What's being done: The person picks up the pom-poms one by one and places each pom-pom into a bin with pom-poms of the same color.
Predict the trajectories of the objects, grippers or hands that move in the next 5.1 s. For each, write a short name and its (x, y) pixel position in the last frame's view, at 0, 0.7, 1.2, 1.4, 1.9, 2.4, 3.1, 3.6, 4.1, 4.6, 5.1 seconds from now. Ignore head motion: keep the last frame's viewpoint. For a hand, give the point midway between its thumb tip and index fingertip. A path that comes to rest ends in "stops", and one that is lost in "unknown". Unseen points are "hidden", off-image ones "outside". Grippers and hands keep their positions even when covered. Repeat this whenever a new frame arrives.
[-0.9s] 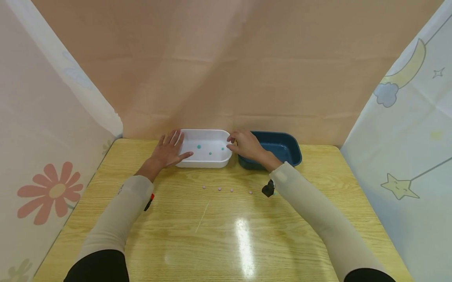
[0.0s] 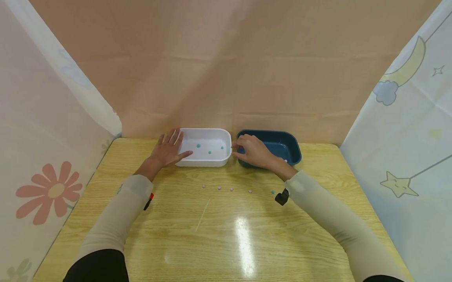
right hand: (235, 152) (244, 163) (253, 172) (257, 175) (267, 183) (274, 189) (276, 194) (277, 196) (277, 196) (276, 194) (274, 190)

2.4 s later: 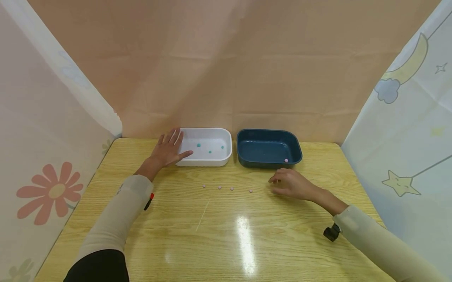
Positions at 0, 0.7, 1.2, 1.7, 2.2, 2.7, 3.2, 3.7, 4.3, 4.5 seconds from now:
teal pom-pom: (273, 192) (273, 192) (273, 192) (274, 192) (274, 191) (271, 186) (266, 182) (261, 175) (251, 166) (248, 163)
right hand: (275, 189) (277, 194) (278, 195) (278, 195) (277, 194) (276, 190) (270, 186) (264, 178) (254, 171) (251, 167)

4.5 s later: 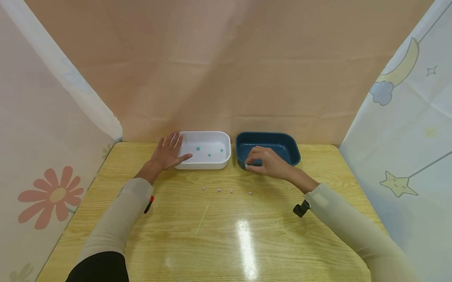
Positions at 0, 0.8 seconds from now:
teal pom-pom: (246, 165) (235, 155)
right hand: (250, 169) (237, 158)

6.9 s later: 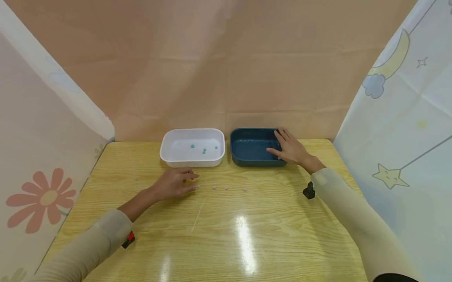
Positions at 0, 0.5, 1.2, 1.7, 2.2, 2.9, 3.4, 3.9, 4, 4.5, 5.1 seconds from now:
pink pom-pom: (198, 186) (198, 186) (198, 187) (199, 186) (204, 181) (211, 170) (216, 160) (222, 150) (224, 148) (231, 141) (238, 139)
left hand: (200, 185) (201, 188) (201, 190) (202, 189) (206, 184) (213, 174) (219, 163) (225, 152) (227, 151) (235, 143) (242, 139)

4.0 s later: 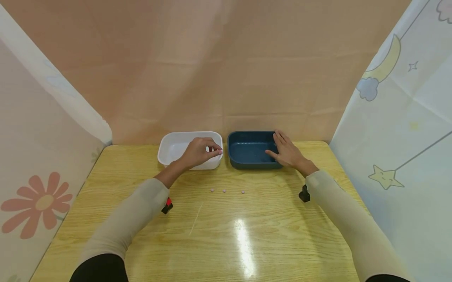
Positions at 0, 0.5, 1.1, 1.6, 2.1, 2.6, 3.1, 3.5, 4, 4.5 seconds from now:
pink pom-pom: (222, 150) (229, 144) (235, 142) (237, 142) (236, 146) (232, 151) stops
left hand: (225, 153) (233, 145) (240, 142) (241, 143) (241, 142) (237, 143) (228, 144) (226, 148) (223, 158) (217, 171)

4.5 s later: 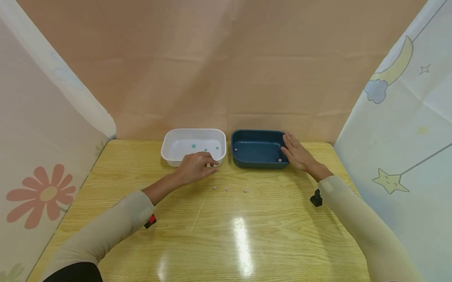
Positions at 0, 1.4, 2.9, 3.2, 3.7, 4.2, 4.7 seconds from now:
pink pom-pom: (214, 188) (214, 188) (215, 187) (217, 185) (221, 175) (223, 165) (229, 156)
left hand: (220, 169) (216, 189) (218, 190) (219, 188) (223, 178) (226, 167) (231, 158)

